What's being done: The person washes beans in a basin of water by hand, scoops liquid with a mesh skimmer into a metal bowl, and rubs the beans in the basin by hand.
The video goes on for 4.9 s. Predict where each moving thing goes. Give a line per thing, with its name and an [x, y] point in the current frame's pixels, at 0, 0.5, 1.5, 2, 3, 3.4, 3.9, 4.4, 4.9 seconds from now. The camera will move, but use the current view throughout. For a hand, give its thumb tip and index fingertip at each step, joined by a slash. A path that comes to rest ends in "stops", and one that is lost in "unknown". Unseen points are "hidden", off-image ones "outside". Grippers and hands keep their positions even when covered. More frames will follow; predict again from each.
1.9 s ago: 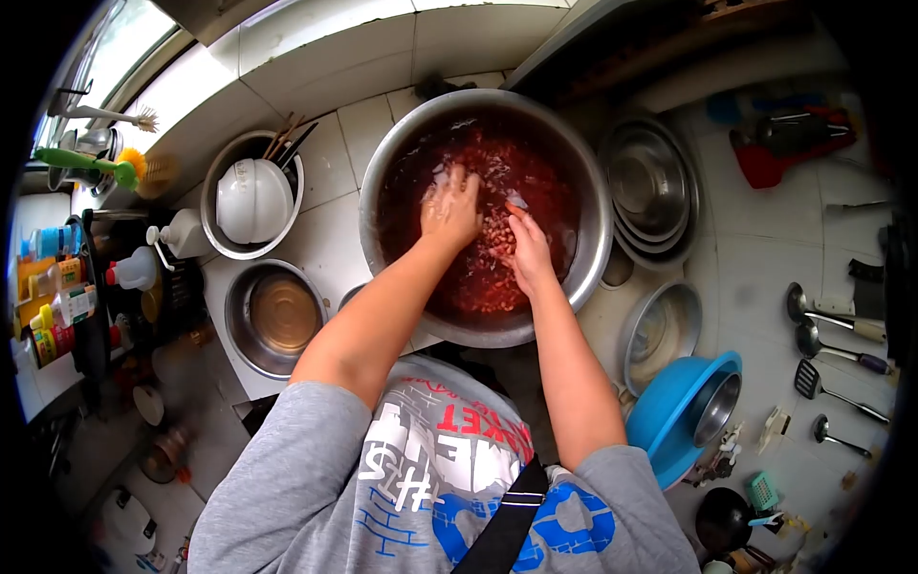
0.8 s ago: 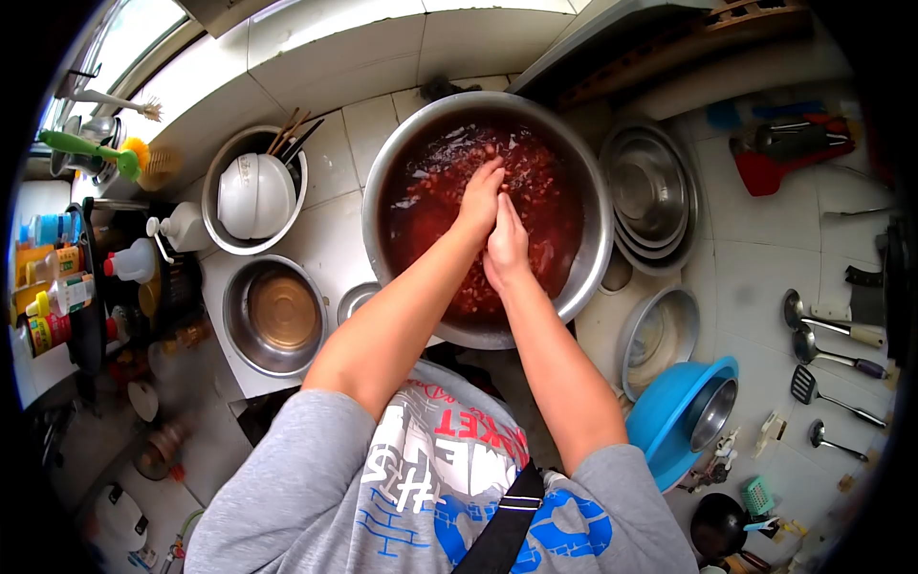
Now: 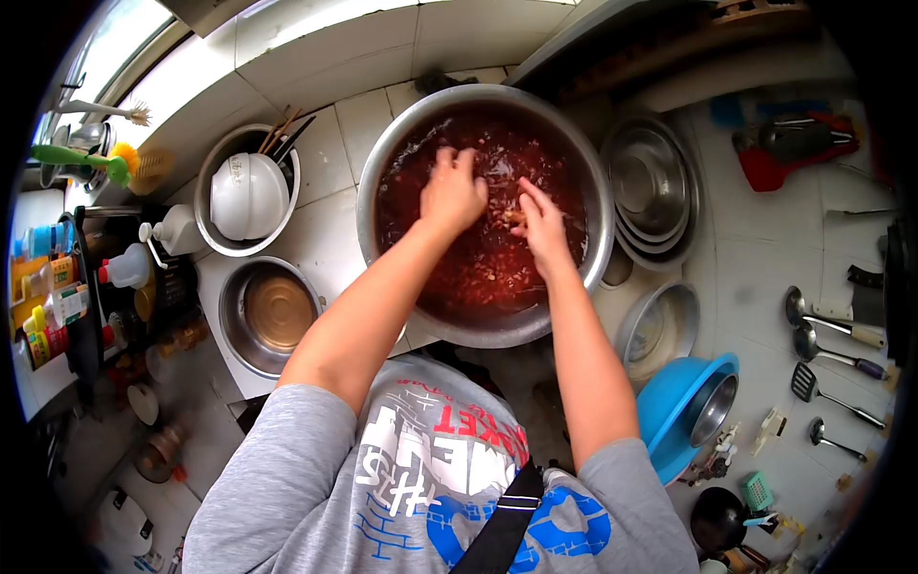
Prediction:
red beans: [499, 212] [496, 204] [491, 197] [492, 239] [492, 239] [492, 239] [484, 242] [510, 213] [515, 208]
left hand: [481, 180]/[471, 152] [475, 144]/[471, 146] [491, 157]/[499, 150] [474, 168]/[460, 141] [476, 138]/[474, 133] [431, 197]/[420, 179] [450, 183]/[449, 190] [469, 178]/[503, 186] [458, 171]/[500, 183]
right hand: [521, 197]/[517, 184] [540, 171]/[524, 168] [503, 173]/[491, 161] [532, 178]/[544, 157] [563, 160]/[544, 151] [568, 204]/[556, 197] [530, 204]/[513, 206] [564, 199]/[530, 191] [575, 198]/[537, 191]

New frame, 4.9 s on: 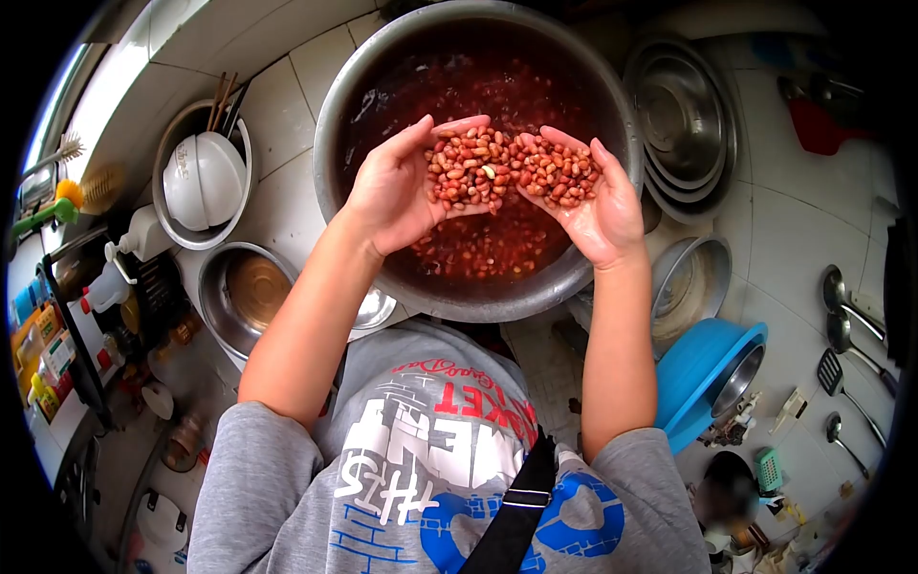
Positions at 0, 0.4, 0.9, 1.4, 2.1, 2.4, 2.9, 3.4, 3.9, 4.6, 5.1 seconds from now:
red beans: [508, 166] [548, 173] [486, 186] [483, 160] [472, 169] [440, 196] [440, 196] [440, 196] [490, 138] [508, 121] [497, 147]
left hand: [429, 115]/[491, 124] [394, 102]/[432, 112] [434, 153]/[406, 146] [466, 119]/[494, 115] [508, 120]/[514, 109] [536, 227]/[530, 187] [452, 221]/[441, 208] [416, 157]/[404, 151] [443, 92]/[464, 93] [443, 89]/[480, 69] [403, 107]/[461, 87]
right hand: [595, 141]/[544, 131] [602, 148]/[563, 138] [549, 160]/[551, 168] [494, 159]/[493, 120] [523, 120]/[498, 110] [561, 139]/[559, 121] [514, 143]/[490, 141] [544, 160]/[530, 158] [536, 107]/[508, 94] [588, 124]/[561, 87] [604, 152]/[579, 117]

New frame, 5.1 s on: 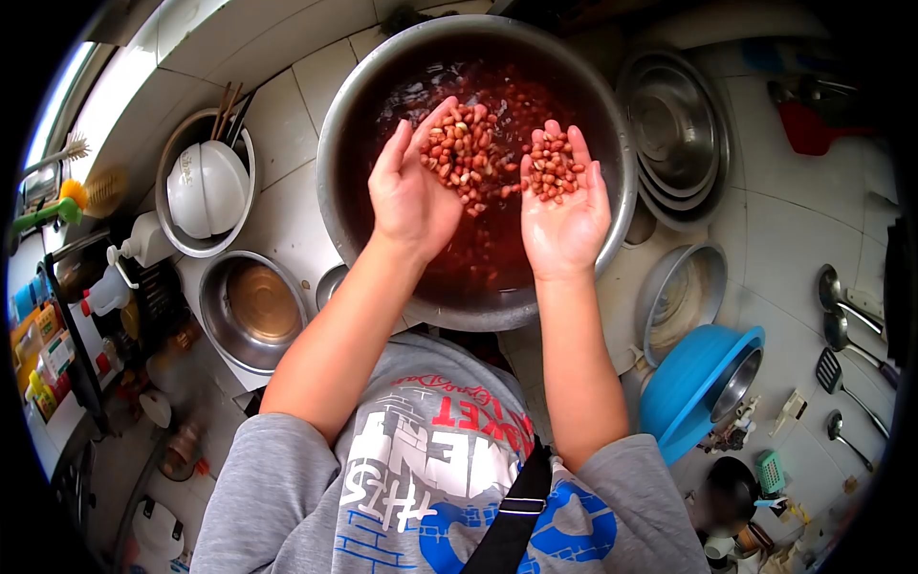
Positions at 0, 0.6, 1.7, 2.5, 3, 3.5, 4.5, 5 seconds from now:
red beans: [495, 158] [471, 193] stops
left hand: [405, 120]/[460, 100] [344, 149]/[377, 135] [366, 138]/[379, 127] [362, 195]/[369, 183] unknown
right hand: [598, 161]/[573, 129] [655, 194]/[612, 154] [633, 180]/[611, 149] [497, 234]/[487, 201] [448, 278]/[445, 263] [435, 276]/[432, 268] [566, 331]/[578, 322] [554, 215]/[560, 198]

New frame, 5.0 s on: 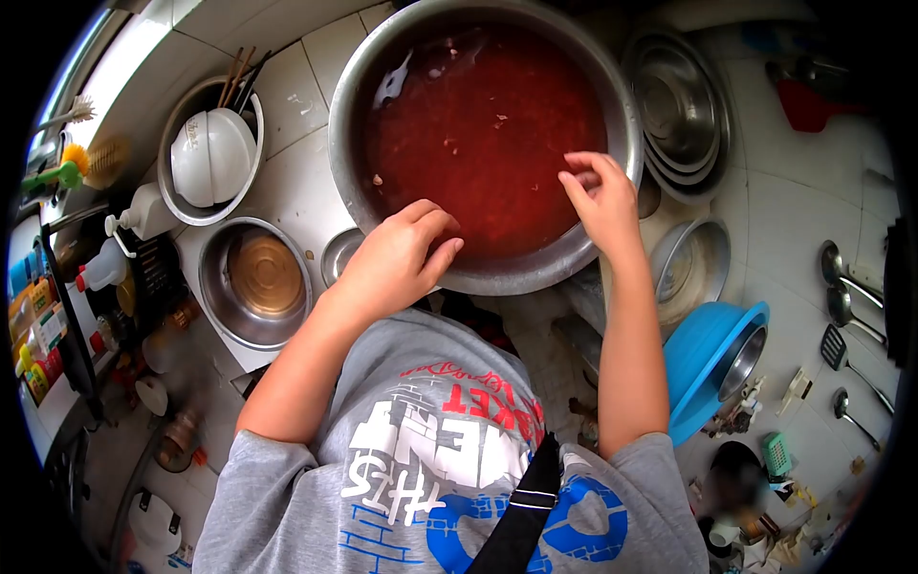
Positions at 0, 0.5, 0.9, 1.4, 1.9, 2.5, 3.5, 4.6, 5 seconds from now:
left hand: [456, 244]/[450, 232] [436, 91]/[424, 70] [437, 82]/[439, 75] [388, 58]/[401, 54] [349, 123]/[361, 115] [531, 281]/[542, 271] [555, 365]/[583, 330] [539, 336]/[555, 309] [542, 330]/[539, 324]
right hand: [566, 176]/[571, 160] [557, 100]/[548, 88] [497, 109]/[474, 95] [423, 119]/[405, 134] [477, 127]/[433, 152] [648, 343]/[630, 274] [665, 348]/[622, 312] [646, 339]/[622, 309] [611, 315]/[613, 297]

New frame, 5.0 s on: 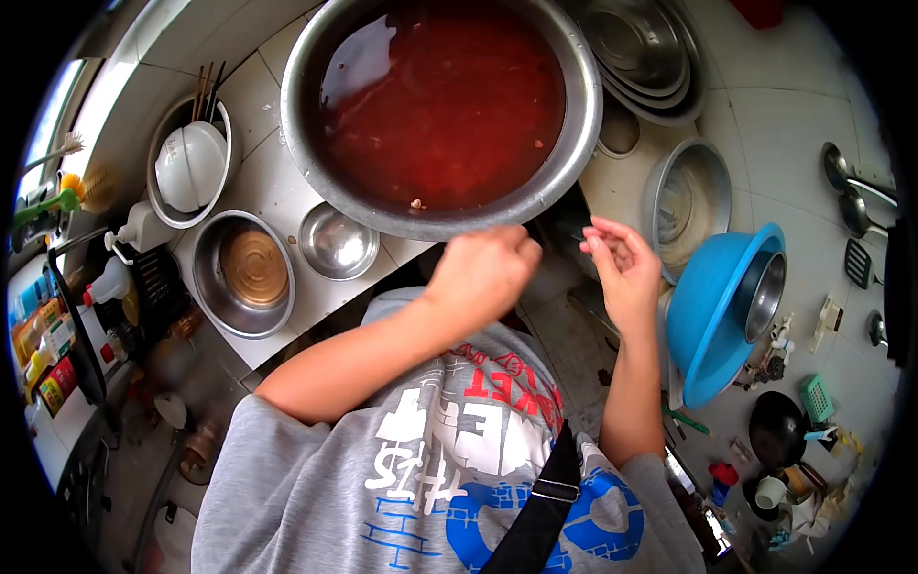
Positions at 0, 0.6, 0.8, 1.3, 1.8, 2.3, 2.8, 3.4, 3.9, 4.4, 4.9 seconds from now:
left hand: [519, 268]/[514, 261] [422, 194]/[425, 196] [447, 199]/[452, 197] [554, 261]/[555, 253] [535, 250]/[539, 240] [378, 163]/[377, 163] [374, 145]/[380, 146] [350, 94]/[356, 79] [359, 126]/[362, 128] [362, 119]/[364, 118] [375, 39]/[356, 33]
right hand: [593, 240]/[593, 221] [536, 150]/[534, 156] [538, 174]/[536, 167] [583, 241]/[582, 223] [592, 193]/[591, 179] [521, 86]/[522, 73] [588, 171]/[574, 160] [571, 239]/[571, 227] [562, 128]/[555, 122] [515, 90]/[517, 71] [479, 22]/[487, 4]

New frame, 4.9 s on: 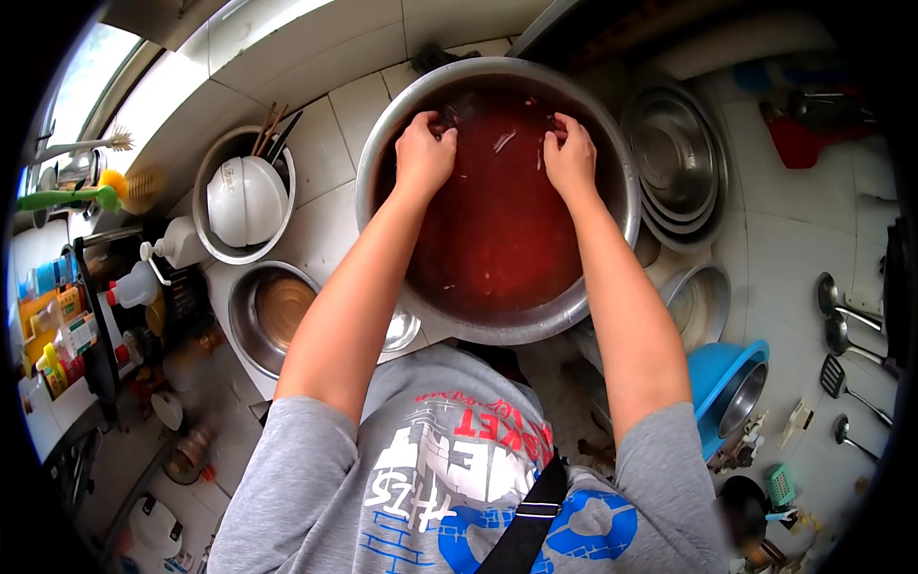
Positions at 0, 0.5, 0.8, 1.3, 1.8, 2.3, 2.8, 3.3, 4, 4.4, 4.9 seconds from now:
red beans: [493, 215] [493, 215] [493, 215] [493, 215] [493, 215] [493, 215] [493, 215] [493, 215] [493, 215] [493, 215] [503, 165]
left hand: [452, 131]/[434, 116] [475, 110]/[475, 108] [469, 127]/[467, 121] [569, 308]/[569, 304] [580, 363]/[586, 358] [562, 370]/[568, 364] [514, 354]/[521, 346] [467, 312]/[469, 306] [479, 222]/[469, 199] [465, 163]/[424, 148] [481, 137]/[507, 139]
right hand: [548, 133]/[557, 114] [520, 87]/[517, 87] [521, 90]/[520, 87] [613, 279]/[609, 269] [607, 359]/[607, 352] [603, 358]/[606, 353] [545, 272]/[550, 252] [478, 259]/[477, 244] [595, 337]/[598, 329] [565, 176]/[590, 165] [516, 167]/[512, 147]

